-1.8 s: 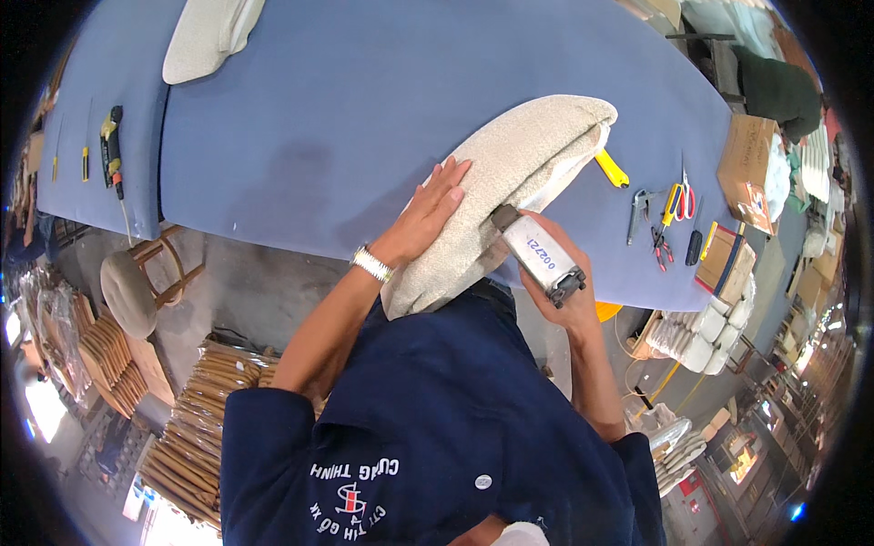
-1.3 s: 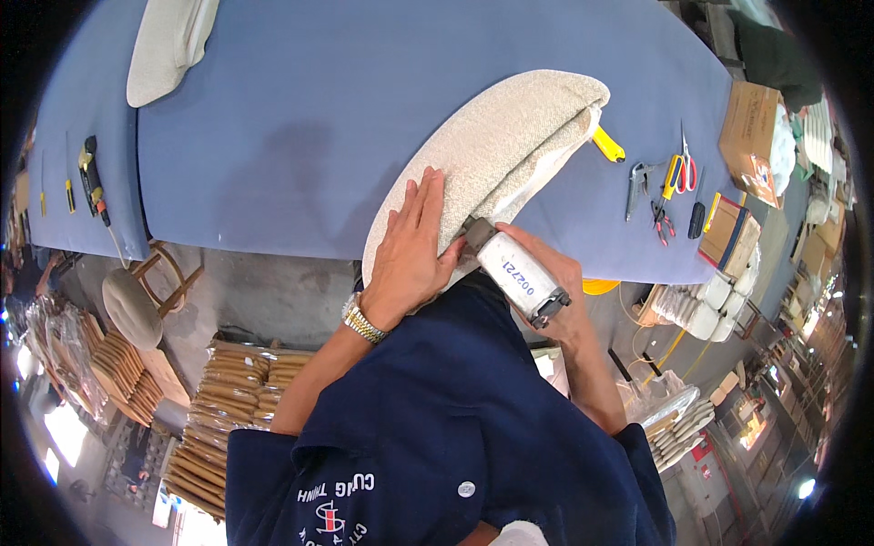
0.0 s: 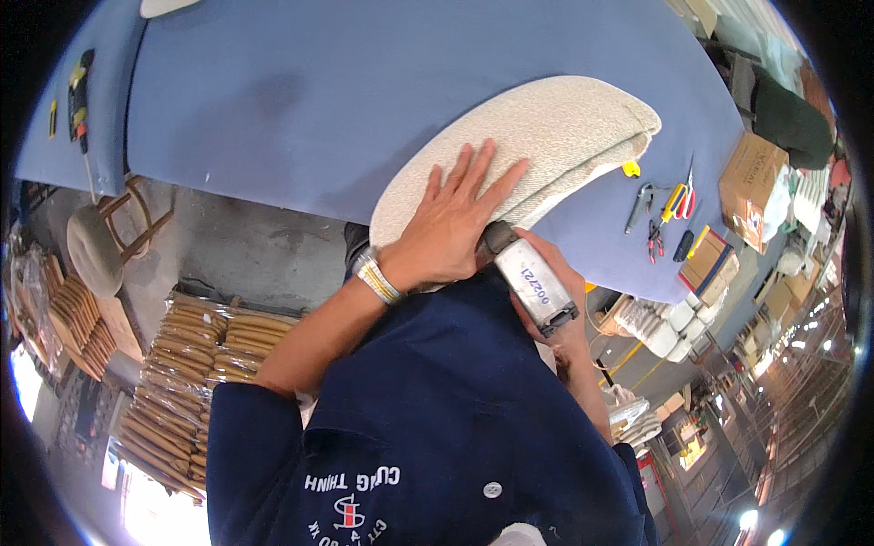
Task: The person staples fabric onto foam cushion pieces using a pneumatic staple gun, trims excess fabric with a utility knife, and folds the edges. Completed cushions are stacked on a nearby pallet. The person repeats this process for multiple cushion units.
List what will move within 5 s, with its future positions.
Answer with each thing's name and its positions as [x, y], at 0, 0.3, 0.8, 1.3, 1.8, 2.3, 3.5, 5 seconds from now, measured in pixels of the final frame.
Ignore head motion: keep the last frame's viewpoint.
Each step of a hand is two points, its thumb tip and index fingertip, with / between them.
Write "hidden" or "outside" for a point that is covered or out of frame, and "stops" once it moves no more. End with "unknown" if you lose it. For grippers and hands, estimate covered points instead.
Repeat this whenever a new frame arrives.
beige upholstered cushion: [505, 153] [502, 155] [504, 158] [502, 159] [500, 160] [491, 170] [497, 168] [491, 172]
silver pneumatic staple gun: [533, 280] [528, 272] [516, 290] [511, 295] [507, 300] [499, 287] [480, 304] [466, 311]
left hand: [490, 259]/[516, 161] [464, 248]/[460, 162] [452, 256]/[452, 174] unknown
right hand: [510, 284]/[518, 231] [506, 280]/[518, 228] [498, 296]/[507, 243] [492, 303]/[500, 249] [489, 309]/[496, 254] [484, 295]/[487, 242] [464, 311]/[471, 259] [450, 313]/[457, 266]

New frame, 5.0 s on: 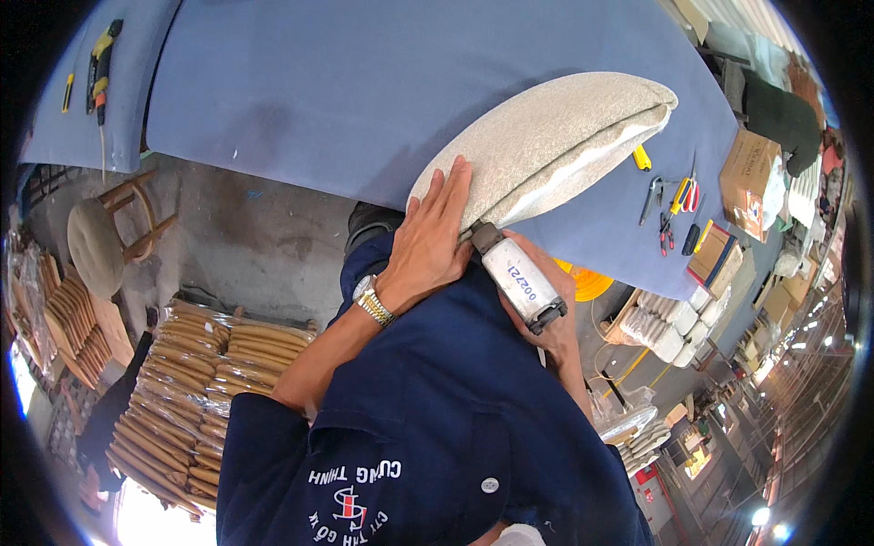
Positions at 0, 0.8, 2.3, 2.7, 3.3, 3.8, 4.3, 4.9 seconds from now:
beige upholstered cushion: [535, 150] [531, 150] [529, 118] [492, 114] [498, 110] [490, 109] [497, 85] [567, 97]
silver pneumatic staple gun: [520, 278] [516, 268] [616, 218] stops
left hand: [460, 242]/[463, 162] [449, 241]/[453, 163] [503, 270]/[483, 216] [470, 227]/[448, 191] [474, 155]/[454, 116] [458, 138]/[426, 105] [433, 78]/[433, 82] [522, 181]/[542, 129]
right hand: [502, 284]/[509, 235] [492, 273]/[498, 225] [623, 79]/[610, 67] [524, 115]/[544, 87] [510, 38]/[538, 17] [522, 112]/[549, 89] [545, 94]/[560, 92] [545, 98]/[574, 63]

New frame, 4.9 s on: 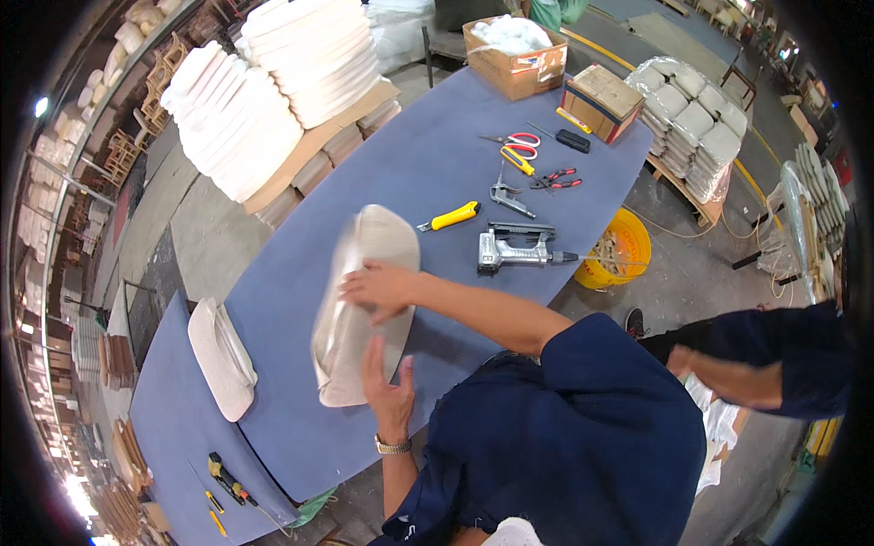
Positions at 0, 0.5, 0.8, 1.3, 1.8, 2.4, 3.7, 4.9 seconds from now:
beige upholstered cushion: [363, 307] [345, 317] [346, 318] [373, 307] [377, 301] [392, 304] [416, 295] [416, 292]
yellow utility knife: [451, 217] [451, 217] [443, 230] [441, 233] [408, 261] [430, 258] [406, 227] [427, 298]
left hand: [404, 357]/[372, 335] [317, 382]/[309, 384] [327, 362]/[320, 367] [388, 361]/[378, 359] [395, 339]/[374, 327] [361, 222]/[350, 224] [376, 215]/[378, 224] [359, 229]/[366, 230]
right hand: [362, 322]/[339, 301] [440, 247]/[435, 231] [453, 237]/[447, 220] [437, 226]/[442, 209] [400, 237]/[401, 240] [416, 242]/[420, 247] [390, 225]/[400, 227] [410, 286]/[423, 281]

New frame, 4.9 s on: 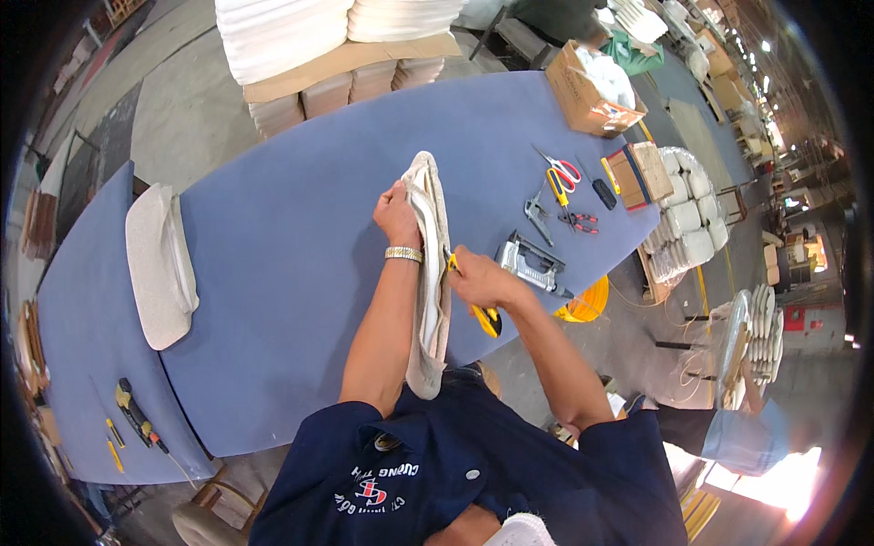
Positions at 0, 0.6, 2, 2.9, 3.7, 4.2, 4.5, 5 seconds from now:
beige upholstered cushion: [430, 273] [420, 286] [423, 280] [400, 284] [418, 287] [398, 284] [402, 287] [414, 279]
yellow utility knife: [472, 298] [453, 298] [460, 349] [459, 324] [451, 319] [441, 331] [465, 335] [455, 357]
beige fabric strip: hidden hidden [396, 203] [372, 239] [395, 240] [389, 238] [398, 239] [417, 228]
left hand: [399, 181]/[405, 186] [430, 229]/[406, 241] [408, 214]/[410, 236] [368, 230]/[382, 232] [390, 234]/[401, 236] [402, 295]/[385, 281] [408, 304]/[391, 297] [412, 290]/[409, 298]
right hand: [452, 275]/[461, 273] [441, 277]/[447, 270] [446, 329]/[452, 326] [443, 304]/[447, 296] [437, 301]/[440, 293] [419, 311]/[424, 310] [445, 310]/[448, 313] [436, 332]/[446, 328]

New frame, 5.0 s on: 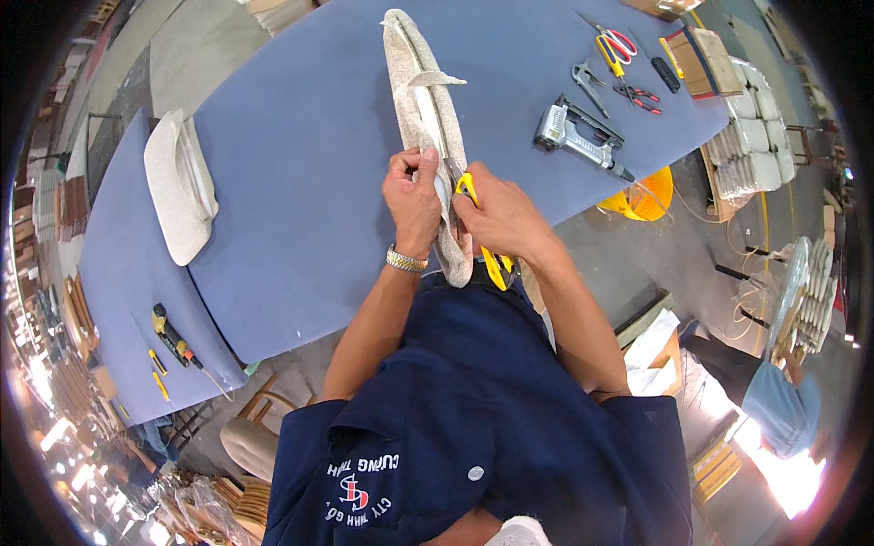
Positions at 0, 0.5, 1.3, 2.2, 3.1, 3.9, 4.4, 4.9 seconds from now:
yellow utility knife: [483, 229] [499, 232] [501, 285] [493, 289] [511, 298] [503, 310] [502, 314] [508, 310]
beige fabric strip: [429, 81] [441, 81] [475, 146] [443, 171] [453, 163] [446, 162] [446, 158] [444, 148]
left hand: [429, 150]/[429, 162] [442, 151]/[440, 163] [449, 191]/[435, 195] [452, 213]/[430, 228] [445, 190]/[444, 224] [430, 187]/[439, 207] [468, 227]/[440, 238] [447, 235]/[451, 231]
right hand: [457, 197]/[472, 194] [475, 203]/[490, 202] [476, 257]/[490, 247] [471, 260]/[482, 253] [486, 271]/[495, 268] [477, 285]/[491, 276] [479, 289]/[490, 280] [490, 284]/[498, 278]

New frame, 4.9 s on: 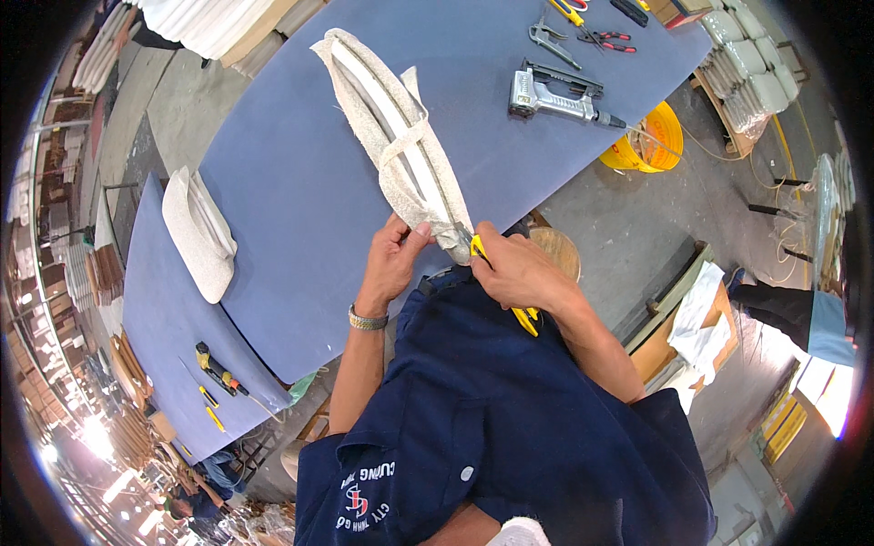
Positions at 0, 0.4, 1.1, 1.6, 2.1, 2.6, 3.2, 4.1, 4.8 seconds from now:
beige upholstered cushion: [399, 142] [399, 140] [404, 139] [378, 169] [362, 174] [362, 174] [362, 174] [362, 174] [374, 170]
yellow utility knife: [504, 284] [503, 287] [506, 291] [578, 87] [565, 65] stops
beige fabric strip: [404, 141] [406, 139] [410, 132] [351, 185] [456, 141] [445, 172] [582, 154] [709, 151] hidden
left hand: [427, 222]/[435, 217] [424, 221]/[433, 216] [404, 202]/[415, 193] [373, 229]/[376, 237] [470, 182]/[463, 177] [452, 217]/[448, 228] [520, 228]/[519, 205] [438, 142]/[423, 133] [373, 231]/[360, 238]
right hand: [480, 261]/[491, 254] [478, 260]/[489, 254] [478, 274]/[489, 258] [569, 85]/[569, 73] [426, 168]/[391, 141] [486, 155]/[467, 150] [594, 166]/[585, 165] [711, 145]/[719, 145] [439, 166]/[439, 173]

